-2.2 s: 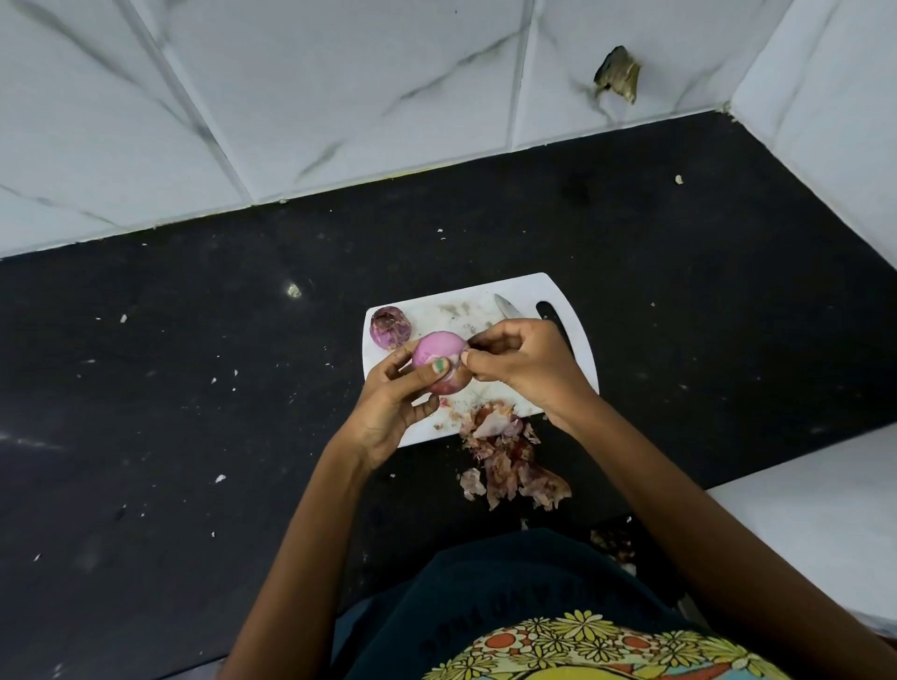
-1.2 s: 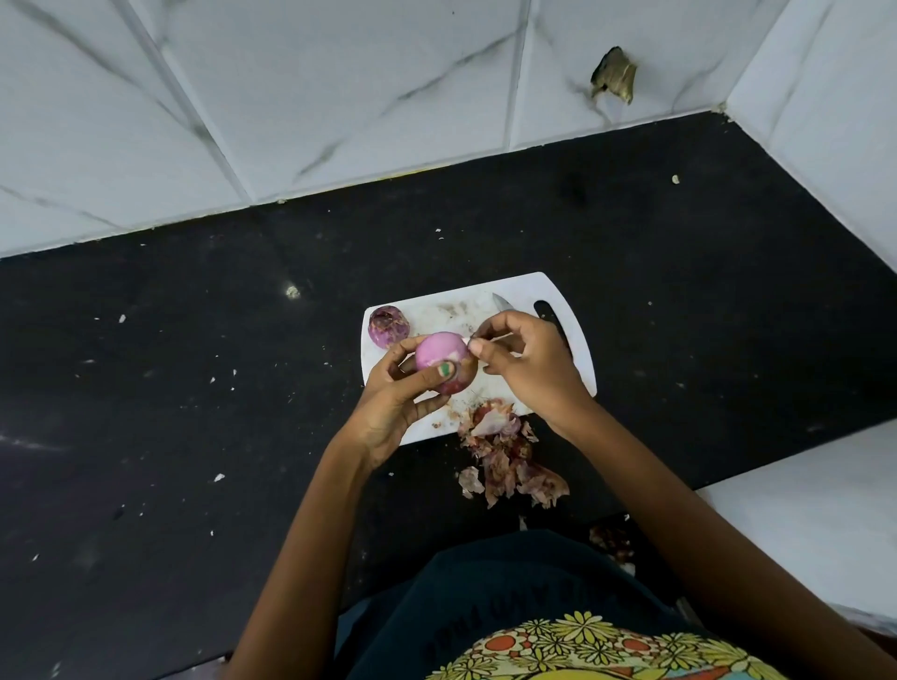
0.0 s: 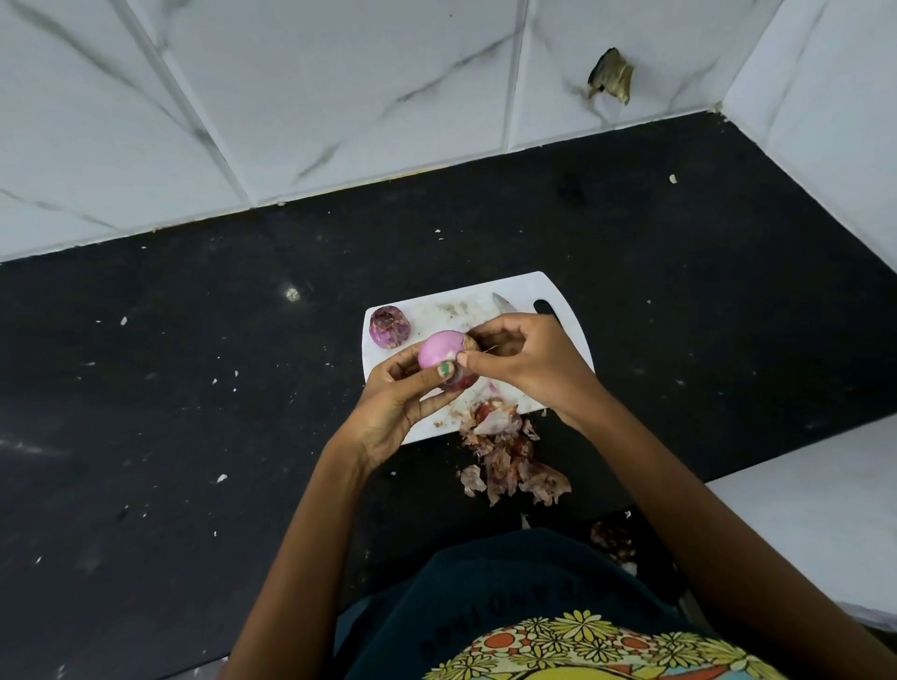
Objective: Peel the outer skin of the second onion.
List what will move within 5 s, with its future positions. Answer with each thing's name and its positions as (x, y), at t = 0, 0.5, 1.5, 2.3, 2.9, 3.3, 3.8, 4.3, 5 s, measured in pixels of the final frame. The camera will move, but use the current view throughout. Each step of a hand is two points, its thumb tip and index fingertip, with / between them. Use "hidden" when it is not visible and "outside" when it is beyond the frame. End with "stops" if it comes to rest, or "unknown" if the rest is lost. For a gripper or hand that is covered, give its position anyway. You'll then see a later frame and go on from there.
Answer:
large red onion: (447, 360) (448, 360) (452, 364) (450, 359) (442, 356) (441, 357) (464, 363) (481, 362) (470, 364)
left hand: (447, 375)/(453, 348) (449, 374)/(450, 343) (452, 372)/(455, 350) (453, 363)/(443, 349) (441, 354)/(447, 351) (439, 356)/(447, 347) (428, 345)/(453, 346) (447, 338)/(484, 366) (453, 326)/(478, 352)
right hand: (458, 357)/(464, 336) (464, 348)/(476, 339) (510, 366)/(499, 362) (474, 362)/(471, 343) (495, 349)/(499, 330) (490, 356)/(485, 356) (461, 383)/(469, 339) (480, 389)/(475, 329) (474, 369)/(483, 349)

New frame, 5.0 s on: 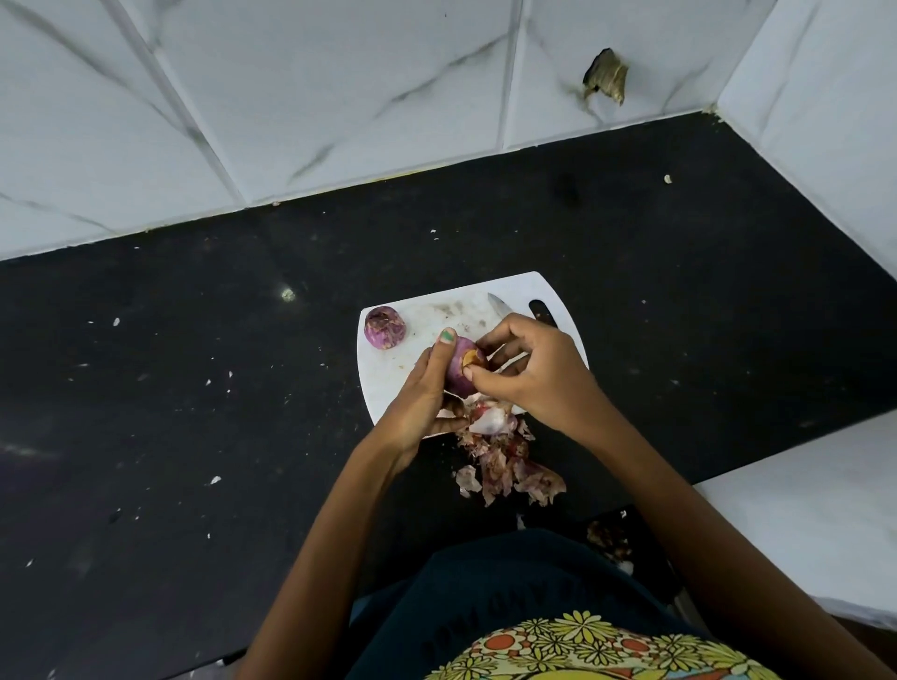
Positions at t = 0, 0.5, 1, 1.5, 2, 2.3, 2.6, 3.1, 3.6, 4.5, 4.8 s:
large red onion: (465, 365) (448, 359) (451, 364) (457, 369) (450, 371) (456, 372) (446, 368) (443, 362) stops
left hand: (448, 327)/(473, 352) (427, 332)/(477, 357) (432, 340)/(479, 366) (438, 344)/(486, 373) (425, 349)/(474, 369) (434, 352)/(486, 375) (436, 352)/(462, 357) (439, 343)/(446, 347) (437, 347)/(434, 338) (433, 352)/(438, 347) (431, 340)/(444, 349)
right hand: (468, 370)/(478, 350) (464, 363)/(462, 338) (465, 365)/(469, 358) (474, 369)/(475, 362) (509, 377)/(499, 361) (462, 376)/(466, 351) (462, 369)/(465, 356) (463, 357)/(471, 345) (456, 361)/(462, 337) (452, 365)/(460, 358) (451, 358)/(458, 354)

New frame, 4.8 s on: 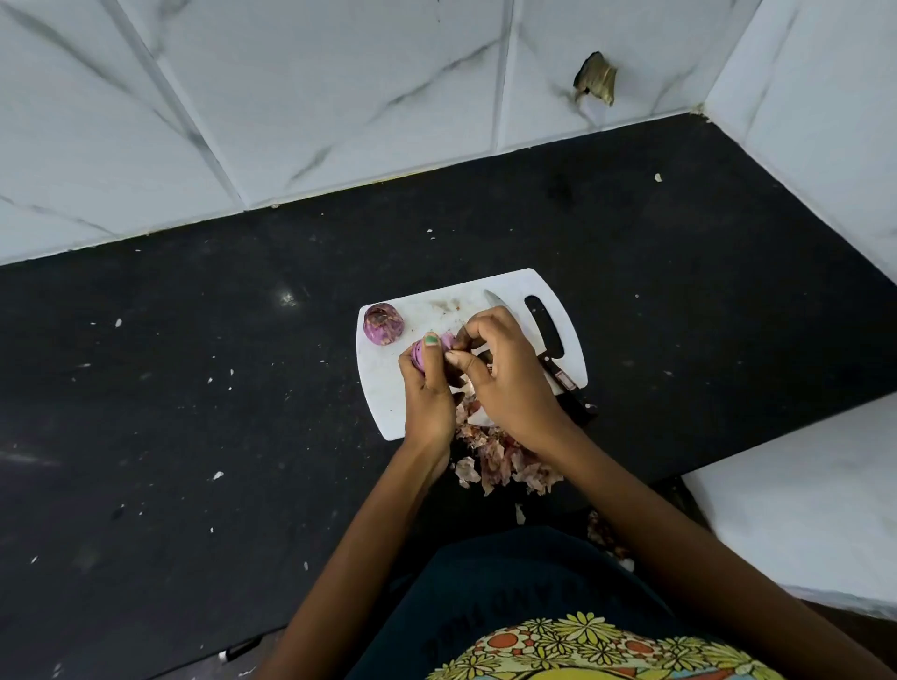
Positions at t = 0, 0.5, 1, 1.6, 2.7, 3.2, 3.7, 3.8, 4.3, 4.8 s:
large red onion: (437, 353) (447, 357) (444, 360) (436, 357) (434, 358) (428, 361) (427, 362) (429, 361) (421, 363) (425, 372)
left hand: (430, 332)/(442, 342) (440, 330)/(467, 350) (419, 326)/(462, 362) (414, 319)/(456, 356) (413, 325)/(447, 349) (412, 335)/(436, 362) (400, 325)/(439, 355) (402, 326)/(441, 355) (404, 336)/(430, 365) (412, 336)/(441, 367)
right hand: (449, 349)/(455, 345) (457, 341)/(459, 340) (482, 336)/(494, 330) (440, 355)/(440, 338) (450, 342)/(447, 330) (441, 340)/(445, 339) (472, 349)/(454, 341) (453, 348)/(438, 334) (426, 365)/(433, 349) (433, 372)/(441, 365)

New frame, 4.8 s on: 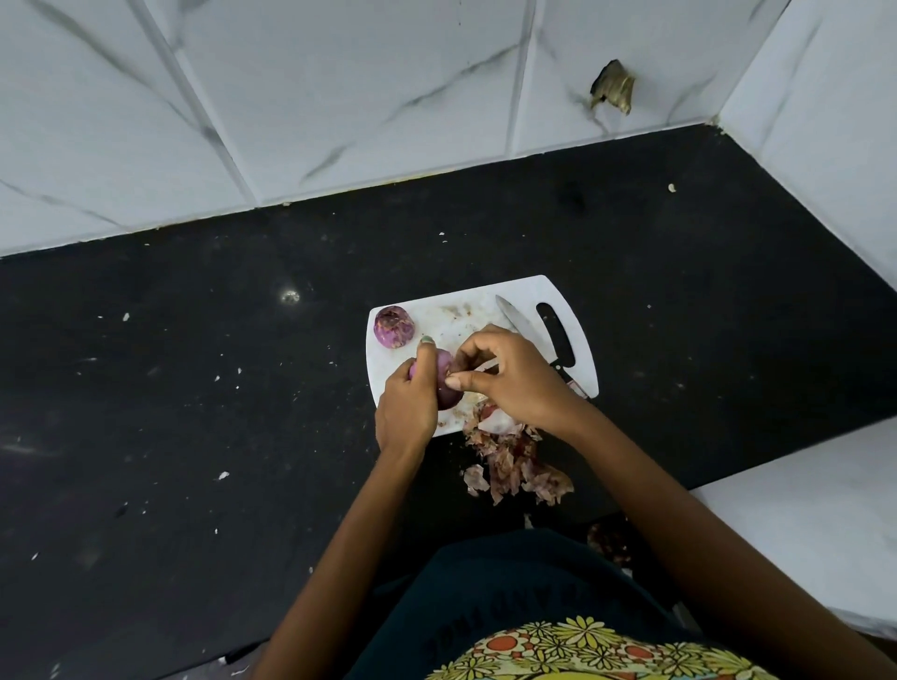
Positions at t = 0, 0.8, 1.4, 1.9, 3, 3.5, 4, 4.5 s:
left hand: (426, 342)/(453, 373) (412, 341)/(449, 368) (421, 348)/(429, 372) (412, 334)/(455, 370) (415, 337)/(447, 368) (413, 329)/(448, 369) (422, 336)/(446, 373) (418, 336)/(447, 380)
right hand: (447, 379)/(455, 372) (445, 371)/(442, 354) (443, 374)/(446, 365) (473, 372)/(476, 367) (466, 355)/(462, 353) (443, 385)/(437, 359) (444, 383)/(446, 369) (481, 384)/(476, 379)

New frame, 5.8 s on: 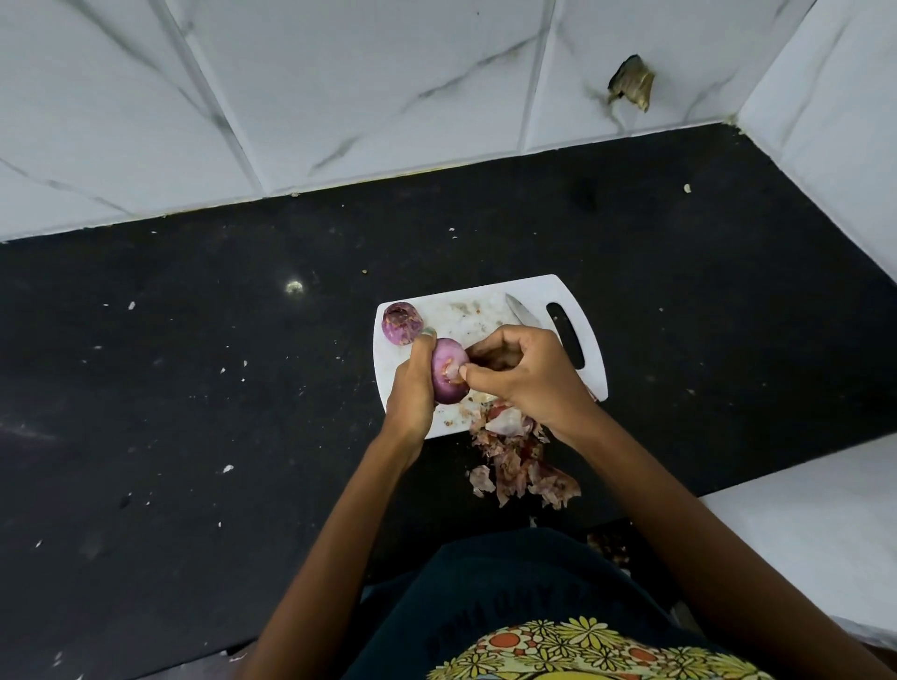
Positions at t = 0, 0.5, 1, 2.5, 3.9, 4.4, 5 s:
left hand: (425, 335)/(462, 369) (420, 337)/(459, 369) (426, 336)/(457, 373) (419, 338)/(461, 367) (427, 346)/(474, 346) (432, 340)/(478, 357) (412, 321)/(470, 353)
right hand: (456, 372)/(465, 357) (462, 370)/(463, 361) (479, 386)/(473, 377) (460, 388)/(467, 361) (454, 404)/(464, 347) (500, 361)/(511, 363) (462, 382)/(460, 367)

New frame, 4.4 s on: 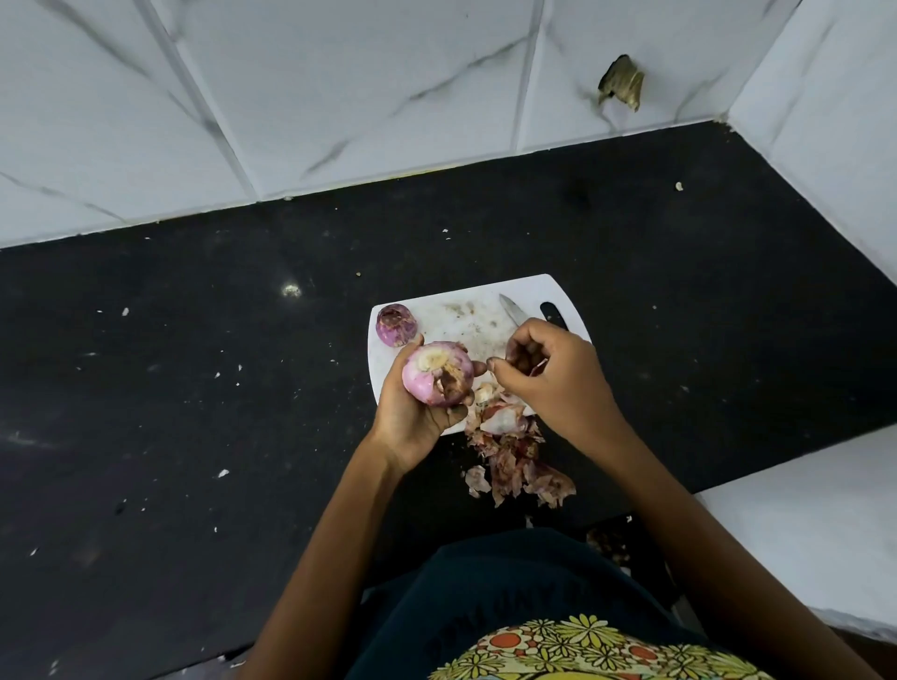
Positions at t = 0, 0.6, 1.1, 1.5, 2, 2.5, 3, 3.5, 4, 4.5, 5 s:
left hand: (425, 342)/(471, 357) (404, 323)/(463, 353) (405, 322)/(461, 352) (399, 322)/(464, 354) (402, 321)/(467, 347) (399, 323)/(462, 345) (389, 329)/(455, 351) (409, 326)/(473, 359) (421, 319)/(457, 357) (405, 334)/(455, 361) (423, 328)/(457, 356)
right hand: (492, 361)/(503, 363) (454, 382)/(453, 367) (459, 378)/(461, 366) (493, 345)/(501, 340) (447, 376)/(450, 338) (451, 380)/(458, 369) (500, 363)/(501, 361) (463, 375)/(469, 364) (456, 378)/(455, 375) (500, 409)/(496, 390) (467, 370)/(473, 362)

